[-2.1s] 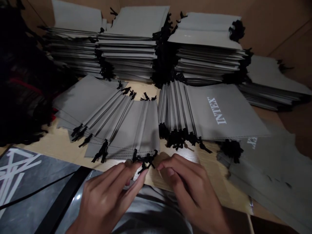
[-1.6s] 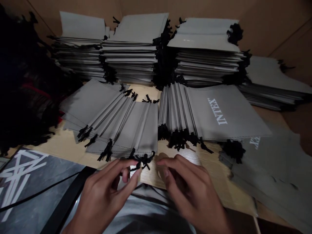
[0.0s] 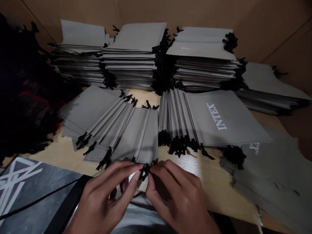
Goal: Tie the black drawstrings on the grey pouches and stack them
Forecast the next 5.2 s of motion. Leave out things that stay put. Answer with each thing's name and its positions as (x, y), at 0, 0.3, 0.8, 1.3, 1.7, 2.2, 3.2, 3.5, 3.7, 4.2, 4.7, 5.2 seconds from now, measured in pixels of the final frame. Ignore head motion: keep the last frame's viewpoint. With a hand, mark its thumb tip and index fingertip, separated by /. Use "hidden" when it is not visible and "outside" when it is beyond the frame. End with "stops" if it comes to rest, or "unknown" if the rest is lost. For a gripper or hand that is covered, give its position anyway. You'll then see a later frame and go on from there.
left hand: (136, 177)/(144, 165) (138, 177)/(149, 172) (137, 173)/(142, 173) (132, 171)/(135, 167) (128, 172)/(131, 172) (128, 181)/(124, 164) (117, 176)/(119, 165) (112, 177)/(111, 192) (108, 176)/(103, 196) (113, 176)/(111, 193) (118, 173)/(115, 197) (107, 179)/(107, 183)
right hand: (151, 177)/(148, 173) (153, 179)/(150, 183) (147, 183)/(144, 181) (145, 184)/(141, 175) (137, 173)/(132, 166) (131, 167)/(134, 172) (129, 168)/(126, 166) (130, 169)/(126, 167) (130, 171)/(128, 170) (122, 177)/(117, 172) (126, 181)/(129, 183) (121, 174)/(123, 169)

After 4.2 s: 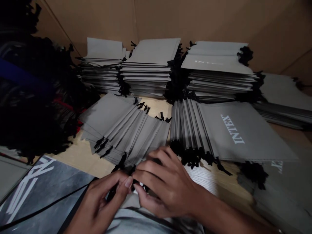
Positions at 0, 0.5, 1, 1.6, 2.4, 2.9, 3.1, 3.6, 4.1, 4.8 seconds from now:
bunch of grey drawstring pouches: (141, 140) (142, 140) (141, 141) (141, 142) (134, 148) (137, 148) (137, 147) (137, 140) (135, 141) (133, 142)
left hand: (129, 181)/(126, 199) (135, 180)/(130, 203) (123, 184)/(122, 188) (125, 189)/(134, 186) (98, 173)/(109, 160) unknown
right hand: (139, 184)/(134, 178) (142, 189)/(145, 191) (137, 181)/(137, 176) (139, 179)/(144, 185) (150, 180)/(141, 181) (158, 167)/(148, 173) (161, 175)/(151, 178) (153, 171)/(142, 169) (148, 169)/(140, 167) (146, 169)/(143, 169)

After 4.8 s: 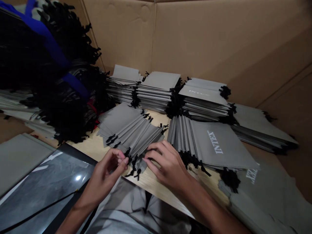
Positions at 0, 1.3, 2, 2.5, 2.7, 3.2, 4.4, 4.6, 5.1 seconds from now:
bunch of grey drawstring pouches: (139, 138) (137, 140) (137, 139) (139, 137) (139, 138) (139, 138) (142, 143) stops
left hand: (126, 160)/(124, 160) (101, 154)/(89, 160) (105, 159)/(94, 149) (114, 173)/(111, 167) (124, 185)/(126, 172) (125, 174)/(125, 176) (128, 176)/(125, 180) (127, 181)/(127, 174) (128, 173)/(120, 189)
right hand: (147, 159)/(145, 159) (151, 165)/(137, 151) (151, 168)/(138, 153) (151, 167)/(136, 151) (151, 168)/(135, 151) (151, 169)/(134, 151) (138, 174)/(143, 182) (139, 174)/(140, 178) (139, 176)/(139, 183)

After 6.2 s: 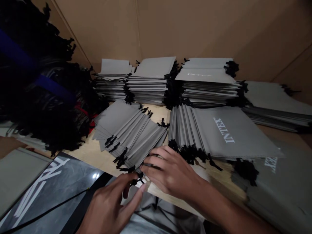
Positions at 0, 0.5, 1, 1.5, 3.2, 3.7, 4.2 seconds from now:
bunch of grey drawstring pouches: (139, 140) (140, 140) (140, 142) (141, 140) (135, 145) (133, 142) (133, 142)
left hand: (140, 188)/(138, 178) (139, 181)/(136, 197) (130, 177)/(123, 194) (132, 183)/(127, 203) unknown
right hand: (145, 172)/(142, 168) (144, 174)/(150, 177) (143, 175)/(150, 182) (139, 182)/(142, 178) (137, 168)/(137, 171) (135, 176)/(139, 179) (134, 183)/(143, 182)

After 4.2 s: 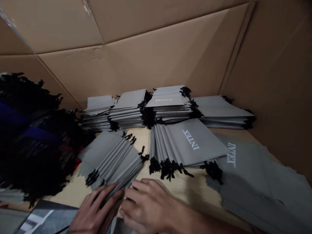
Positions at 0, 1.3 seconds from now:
left hand: (110, 208)/(122, 193) (116, 158)/(115, 144)
right hand: (119, 215)/(129, 211) (122, 193)/(124, 184)

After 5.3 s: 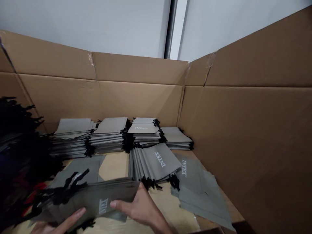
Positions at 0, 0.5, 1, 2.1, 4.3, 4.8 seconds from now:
bunch of grey drawstring pouches: (90, 201) (87, 199) (91, 200) (95, 204) (95, 209) (106, 202)
right hand: (107, 207)/(109, 185) (97, 209)/(108, 185) (102, 200)/(110, 184) (104, 198)/(108, 165) (110, 196)/(119, 186) (108, 198)/(105, 202)

